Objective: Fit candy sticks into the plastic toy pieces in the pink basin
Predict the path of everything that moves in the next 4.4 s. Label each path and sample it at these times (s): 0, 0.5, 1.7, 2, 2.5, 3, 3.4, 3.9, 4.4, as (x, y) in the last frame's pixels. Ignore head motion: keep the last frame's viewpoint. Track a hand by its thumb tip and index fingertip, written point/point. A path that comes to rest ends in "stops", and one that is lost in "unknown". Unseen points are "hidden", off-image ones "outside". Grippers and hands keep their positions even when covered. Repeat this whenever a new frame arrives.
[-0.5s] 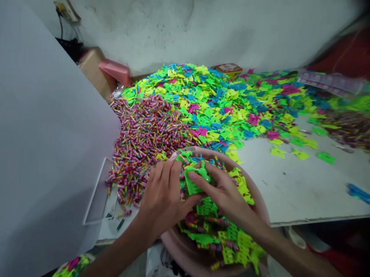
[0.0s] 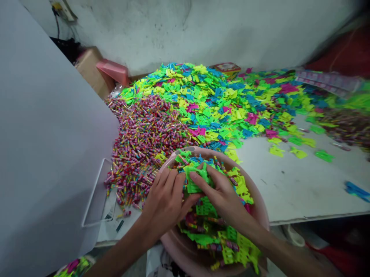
yellow plastic toy piece: hidden hidden (208, 140) (202, 157) (199, 162) (194, 162) (191, 162) (191, 163) (192, 166)
pink wrapped candy stick: hidden hidden (172, 155) (183, 159) (182, 162) (177, 165) (177, 164) hidden hidden
left hand: (199, 192)/(187, 179) (149, 159)/(149, 157) (168, 153)/(167, 150) (184, 161)/(187, 157) (180, 167)/(184, 162) (176, 171)/(180, 162) (175, 171)/(181, 163) (195, 177)/(176, 156) (190, 176)/(182, 165)
right hand: (190, 173)/(192, 180) (218, 137)/(217, 136) (208, 139)/(208, 134) (197, 159)/(196, 151) (195, 159)/(198, 153) (188, 161)/(189, 158) (186, 160)/(186, 158) (186, 160)/(187, 156) (185, 164)/(186, 158)

